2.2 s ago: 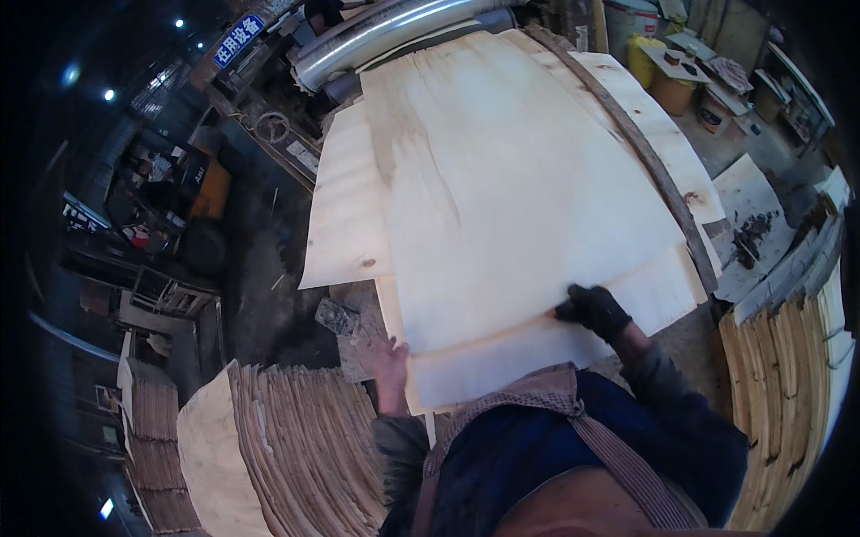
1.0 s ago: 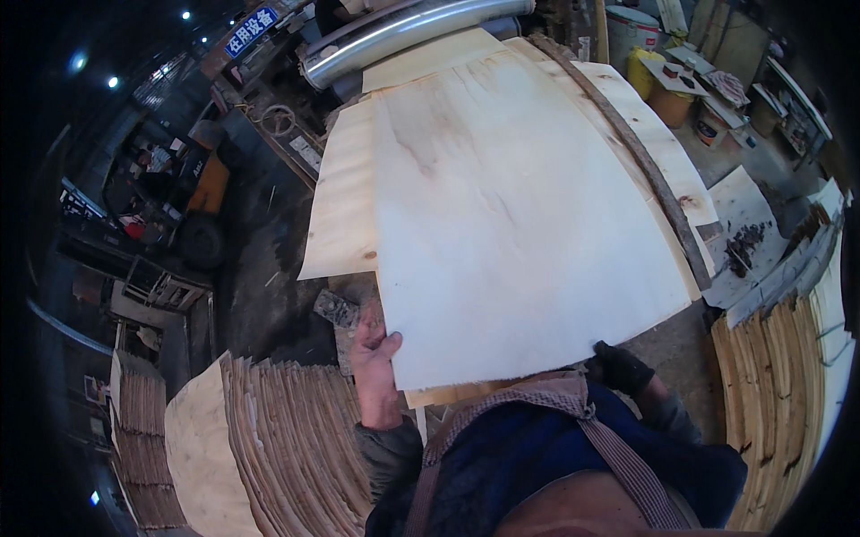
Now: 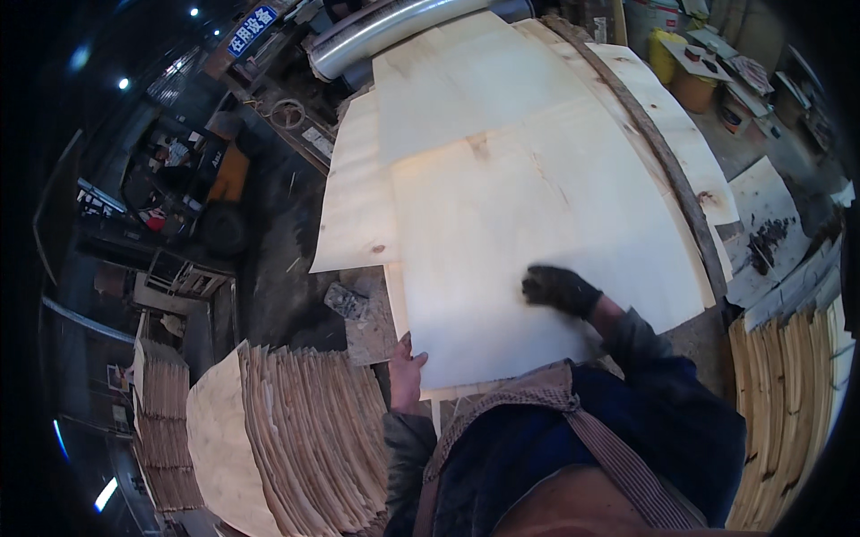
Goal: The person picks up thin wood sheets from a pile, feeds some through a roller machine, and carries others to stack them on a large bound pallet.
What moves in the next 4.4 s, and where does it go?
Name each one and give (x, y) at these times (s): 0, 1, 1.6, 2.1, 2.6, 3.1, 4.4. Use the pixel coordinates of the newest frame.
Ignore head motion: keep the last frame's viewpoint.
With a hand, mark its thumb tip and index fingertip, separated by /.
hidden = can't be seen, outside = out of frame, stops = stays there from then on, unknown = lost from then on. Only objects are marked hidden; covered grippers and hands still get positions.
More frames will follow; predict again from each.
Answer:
pale veneer sheet with brown patch: (531, 242) (515, 138) (475, 77) (475, 77) hidden hidden hidden
pale veneer sheet with long brown streaks: hidden (526, 303) (532, 234) (515, 227) (504, 145) (468, 81) hidden
veneer sheet with repeating wavy grain: hidden hidden hidden (462, 387) (462, 387) (535, 244) (522, 190)
left hand: (427, 354)/(414, 330) (447, 351)/(418, 338) (422, 352)/(411, 334) (393, 339)/(383, 314) (454, 351)/(420, 335) (439, 353)/(424, 332) (446, 334)/(428, 320)
right hand: (542, 277)/(530, 269) (568, 228)/(561, 228) (545, 272)/(532, 265) (590, 359)/(585, 364) (557, 235)/(549, 239) (535, 245)/(523, 243) (587, 361)/(587, 354)

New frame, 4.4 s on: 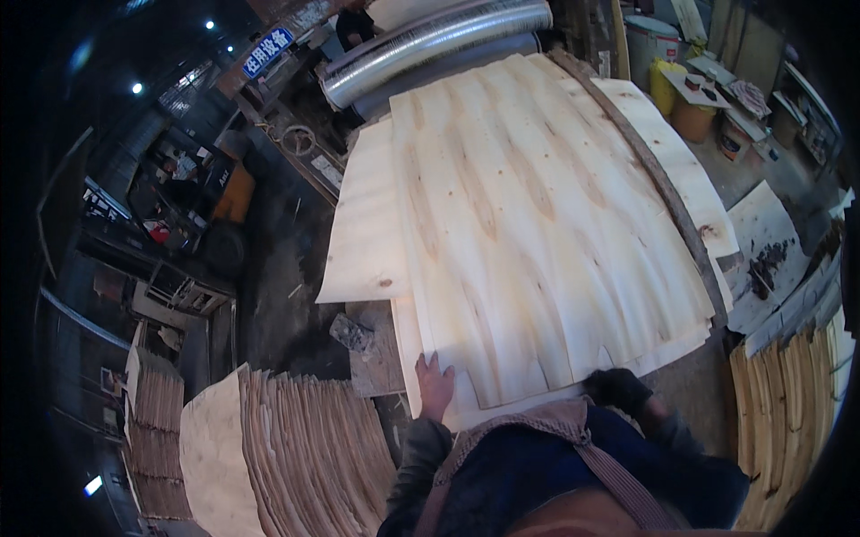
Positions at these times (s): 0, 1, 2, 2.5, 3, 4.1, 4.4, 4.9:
right hand: (591, 396)/(591, 388) (715, 288)/(723, 276) (714, 309)/(717, 307) (713, 318)/(722, 304) (714, 317)/(720, 311) (710, 325)/(716, 313) (708, 323)/(714, 315) (712, 316)/(716, 309)

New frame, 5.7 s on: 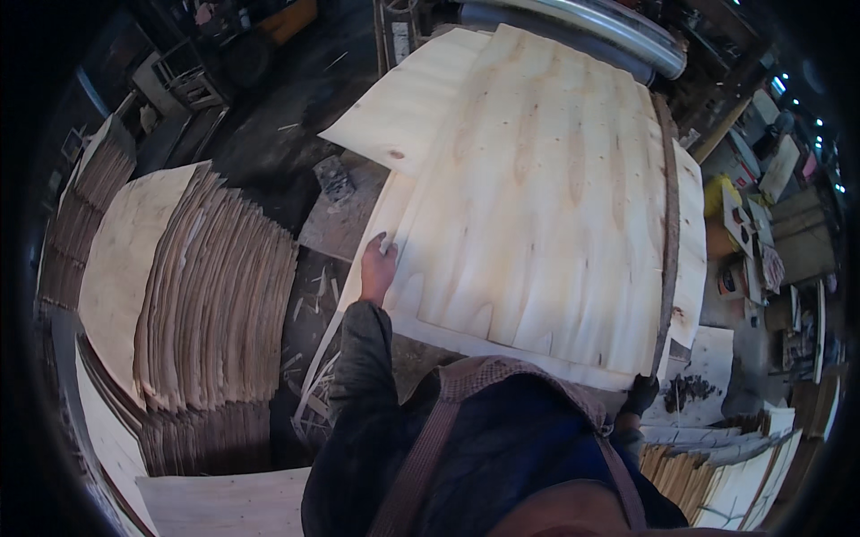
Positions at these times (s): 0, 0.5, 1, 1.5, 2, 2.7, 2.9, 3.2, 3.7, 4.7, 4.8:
left hand: (391, 251)/(381, 240) (343, 216)/(328, 197) (338, 214)/(323, 189) (337, 204)/(326, 178) (332, 205)/(319, 180) (333, 205)/(321, 179) (339, 203)/(320, 182) (353, 236)/(343, 215) (539, 308)/(540, 279) (681, 483)/(698, 485) (681, 488)/(698, 492)
right hand: (641, 373)/(646, 371) (635, 373)/(644, 369) (642, 373)/(651, 372) (647, 381)/(654, 380) (645, 374)/(650, 371) (640, 370)/(647, 368) (639, 373)/(648, 371) (637, 368)/(645, 366) (637, 397)/(633, 390) outside outside

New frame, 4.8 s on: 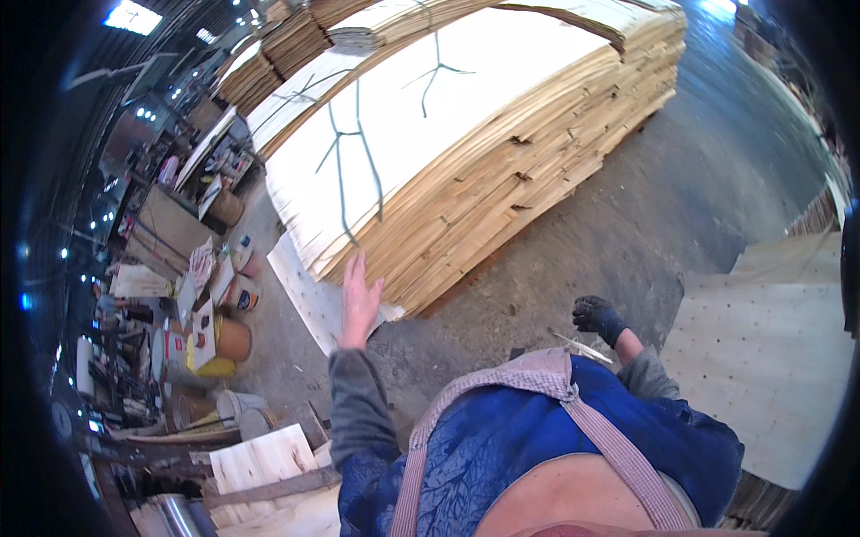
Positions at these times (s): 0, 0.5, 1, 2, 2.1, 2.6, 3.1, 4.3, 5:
bundle of plain white veneer sheets: (423, 114) (423, 114) (390, 100) (429, 190) (460, 214) (481, 244) (507, 224) (490, 300) outside
left hand: (379, 280)/(360, 252) (383, 226)/(372, 188) (344, 179)/(344, 151) (467, 314)/(461, 274) (472, 332)/(467, 296) (335, 274)/(319, 271) (373, 314)/(374, 315) (411, 418)/(406, 404) outside
right hand: (583, 305)/(575, 302) (575, 304)/(572, 297) (393, 177)/(385, 172) (505, 226)/(499, 221) (549, 248)/(539, 243) (625, 272)/(615, 271) (660, 283)/(655, 282) (668, 261)/(663, 245) (413, 483)/(401, 468)

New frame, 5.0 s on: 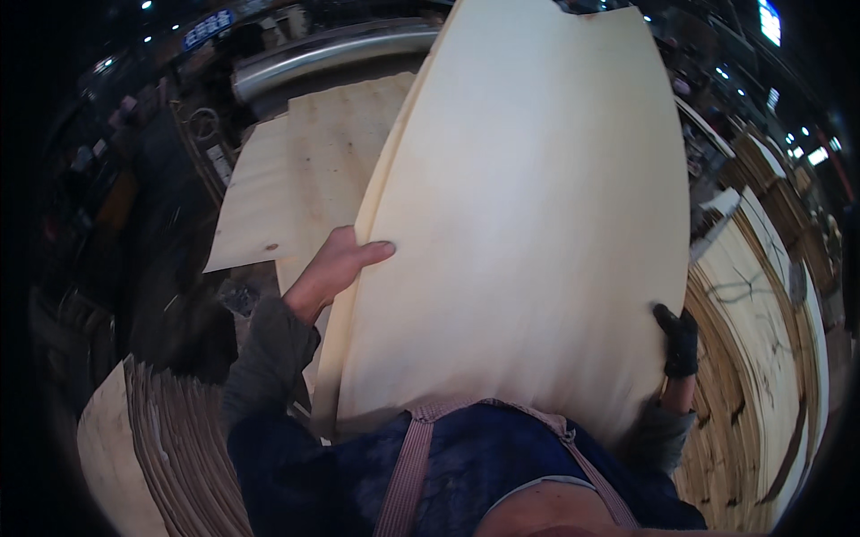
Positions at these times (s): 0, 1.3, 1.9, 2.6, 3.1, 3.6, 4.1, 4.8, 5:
bundle of plain white veneer sheets: (524, 228) (697, 189) stops
bundle of knotty veneer sheets with red mark: (739, 302) (739, 302) (739, 302) (764, 327) (775, 311) (761, 309) (745, 325) (707, 358) (711, 360)
left hand: (389, 247)/(394, 240) (291, 233)/(279, 223) (641, 258)/(650, 237) (688, 256)/(682, 263) (729, 218)/(725, 227) (699, 252)/(695, 261) (675, 295)/(671, 299) (674, 252)/(669, 242) (675, 259)/(667, 248)
right hand: (659, 307)/(657, 301) (561, 223)/(573, 211) (654, 378)/(661, 369) (655, 370)/(667, 363) (714, 324)/(714, 320) (730, 312)/(729, 313) (707, 361)/(704, 360) (641, 462)/(638, 460) (641, 471)/(635, 469)

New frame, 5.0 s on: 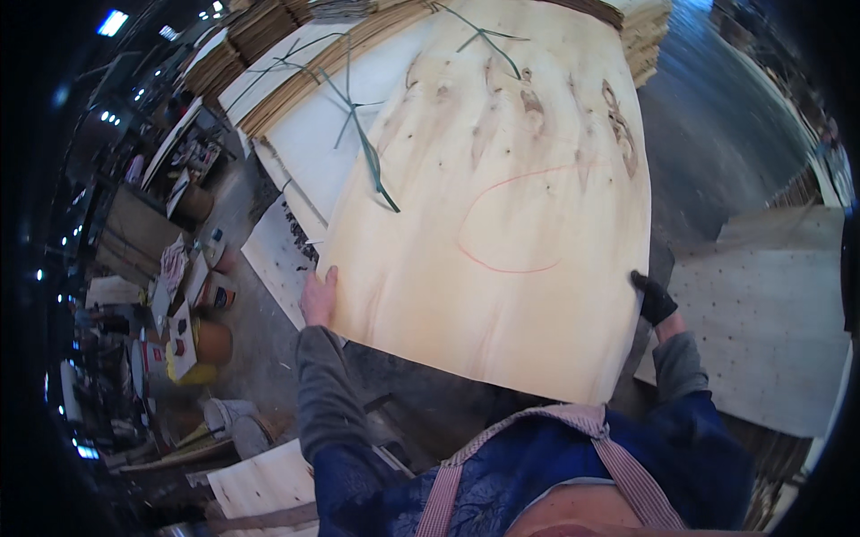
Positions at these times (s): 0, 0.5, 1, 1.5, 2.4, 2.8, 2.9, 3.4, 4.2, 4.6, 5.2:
bundle of knotty veneer sheets with red mark: (497, 201) (515, 184) (550, 170) (625, 216) (663, 507) outside outside outside outside stops
left hand: (333, 268)/(317, 275) (355, 268)/(356, 268) (394, 269)/(384, 258) (460, 330)/(441, 308) outside outside outside outside outside (352, 401)/(327, 393) (369, 216)/(357, 221)
right hand: (636, 272)/(626, 272) (664, 275)/(654, 281) (654, 231)/(645, 231) (694, 206)/(684, 209) (632, 198)/(604, 192) (398, 477)/(387, 465) (350, 517)/(346, 504) outside/(316, 536) (425, 397)/(411, 396) (547, 269)/(536, 264) (571, 252)/(563, 246)

